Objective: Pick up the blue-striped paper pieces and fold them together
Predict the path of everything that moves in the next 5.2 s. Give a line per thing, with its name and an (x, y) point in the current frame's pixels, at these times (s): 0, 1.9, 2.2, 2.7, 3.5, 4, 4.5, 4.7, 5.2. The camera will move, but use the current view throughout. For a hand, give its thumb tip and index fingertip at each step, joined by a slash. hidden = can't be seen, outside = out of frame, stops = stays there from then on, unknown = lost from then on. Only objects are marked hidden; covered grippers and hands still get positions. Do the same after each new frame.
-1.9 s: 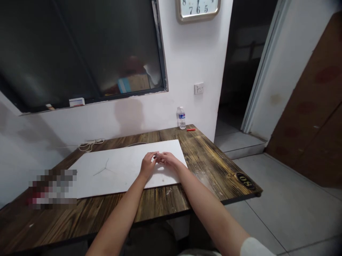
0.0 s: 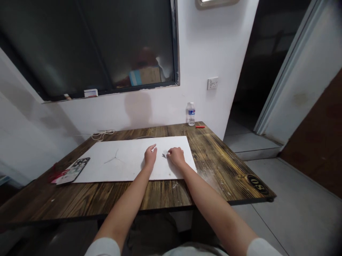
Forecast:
blue-striped paper pieces: (167, 153) (164, 151) (164, 153) (164, 153) (160, 154) (163, 155) (163, 152) (165, 154) (160, 154)
right hand: (168, 154)/(167, 153) (169, 156)/(164, 156) (164, 163)/(161, 165) (166, 160)/(163, 161) (169, 158)/(168, 160) (167, 156)/(163, 157) unknown

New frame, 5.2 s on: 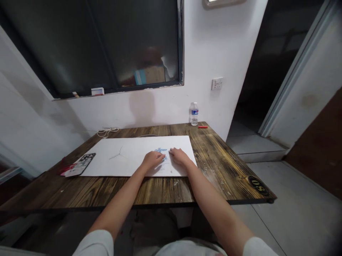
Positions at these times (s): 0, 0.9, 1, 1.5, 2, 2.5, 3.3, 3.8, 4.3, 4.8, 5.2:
blue-striped paper pieces: (162, 152) (168, 148) (167, 148) (167, 150) (172, 149) (171, 149) (175, 148) (172, 152) (174, 152) (172, 155) (169, 158)
left hand: (165, 155)/(164, 160) (167, 155)/(169, 151) (167, 160)/(169, 155) (161, 159)/(160, 154) (172, 149)/(172, 145) (172, 167)/(174, 160) (174, 152)/(175, 148) (167, 166)/(165, 157) (179, 150)/(179, 147) (168, 173)/(170, 166) (167, 165)/(165, 157)
right hand: (173, 155)/(169, 156) (171, 157)/(165, 159) (174, 153)/(167, 151) (166, 167)/(162, 158) (172, 157)/(168, 157) (178, 157)/(173, 153) (179, 154)/(175, 152) (179, 161)/(174, 155) (183, 152)/(177, 153) (182, 156)/(175, 153) (176, 167)/(168, 162)

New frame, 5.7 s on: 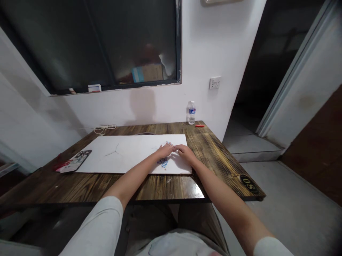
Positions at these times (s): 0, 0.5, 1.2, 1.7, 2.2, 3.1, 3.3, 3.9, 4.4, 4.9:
blue-striped paper pieces: (165, 160) (162, 155) (166, 152) (164, 152) (164, 151) (159, 155) (158, 155) (164, 157) (160, 154) (159, 155)
left hand: (174, 149)/(175, 147) (166, 173)/(168, 163) (171, 158)/(173, 151) (161, 166)/(162, 159) (167, 149)/(165, 144) (155, 168)/(155, 160) (154, 159)/(154, 153) (167, 143)/(167, 141) (167, 167)/(172, 163) (152, 157)/(152, 151)
right hand: (179, 151)/(172, 152) (177, 156)/(171, 157) (174, 159)/(168, 163) (172, 161)/(166, 161) (170, 165)/(162, 166) (171, 160)/(166, 158) (169, 166)/(163, 161) (173, 156)/(166, 152) (177, 155)/(169, 152) (173, 161)/(165, 160)

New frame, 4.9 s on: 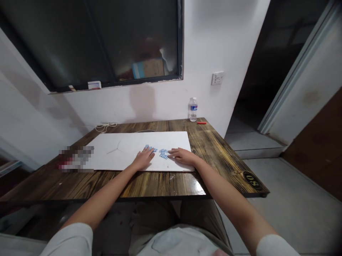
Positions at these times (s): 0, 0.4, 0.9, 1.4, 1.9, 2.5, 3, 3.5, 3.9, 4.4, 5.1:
left hand: (154, 155)/(154, 148) (169, 150)/(172, 145) (160, 165)/(162, 158) (154, 157)/(153, 152) (165, 142)/(166, 141) (166, 167)/(169, 159) (156, 145)/(157, 143) (170, 148)/(173, 147) (166, 164)/(169, 156) (158, 156)/(159, 151) (171, 138)/(169, 138)
right hand: (175, 158)/(167, 157) (175, 154)/(168, 152) (175, 156)/(168, 156) (175, 158)/(168, 159) (166, 168)/(160, 160) (179, 155)/(174, 157) (173, 159)/(168, 154) (175, 157)/(174, 152) (174, 158)/(171, 152) (171, 165)/(166, 157) (170, 162)/(168, 161)

